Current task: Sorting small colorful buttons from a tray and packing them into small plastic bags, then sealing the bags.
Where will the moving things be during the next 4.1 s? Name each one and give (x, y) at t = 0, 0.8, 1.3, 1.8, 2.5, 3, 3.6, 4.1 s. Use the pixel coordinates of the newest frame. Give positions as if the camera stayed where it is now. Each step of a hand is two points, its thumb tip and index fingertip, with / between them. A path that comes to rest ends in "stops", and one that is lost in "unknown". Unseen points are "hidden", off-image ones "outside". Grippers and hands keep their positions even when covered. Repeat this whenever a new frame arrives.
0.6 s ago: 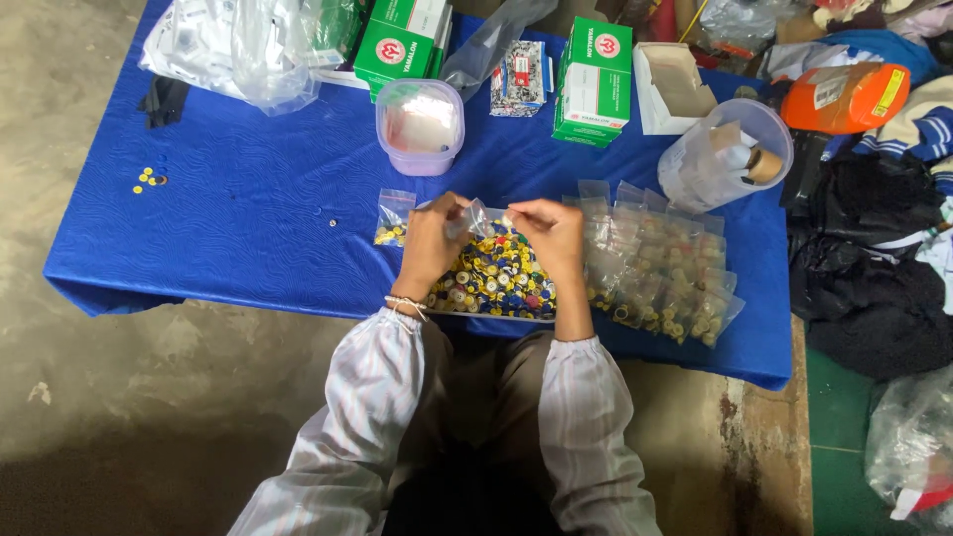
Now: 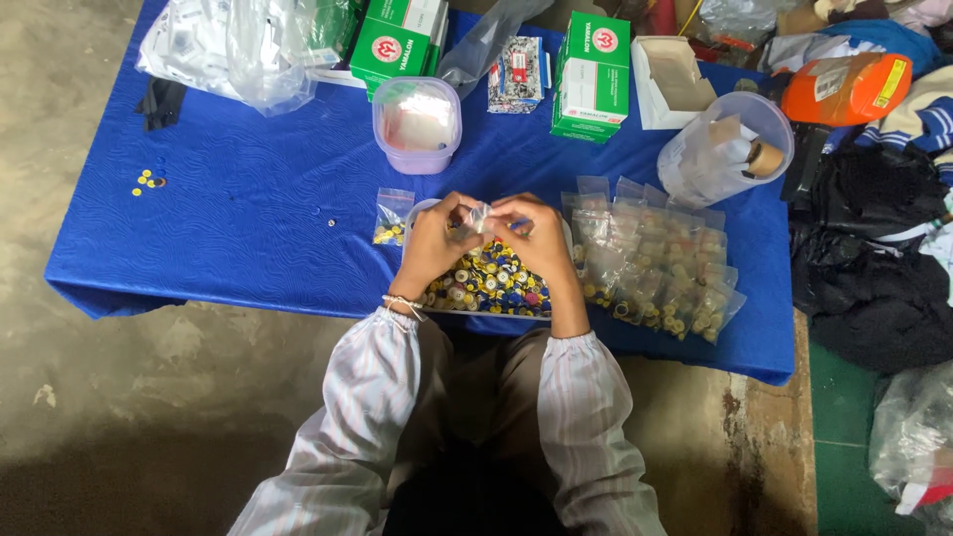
small clear zip bag of buttons: (475, 225) (474, 230) (491, 213) (484, 220) (482, 229) (486, 230) (484, 224) (362, 240)
left hand: (486, 239)/(480, 205) (497, 227)/(491, 209) (498, 230)/(500, 216) (473, 212)/(478, 211) (481, 222)/(484, 216) (488, 219)/(488, 220) (471, 212)/(481, 214) (341, 224)/(352, 221)
right hand: (492, 220)/(488, 212) (487, 219)/(489, 205) (503, 207)/(498, 207) (498, 212)/(495, 207) (494, 219)/(491, 218) (493, 221)/(492, 220) (500, 211)/(500, 213) (513, 207)/(512, 194)

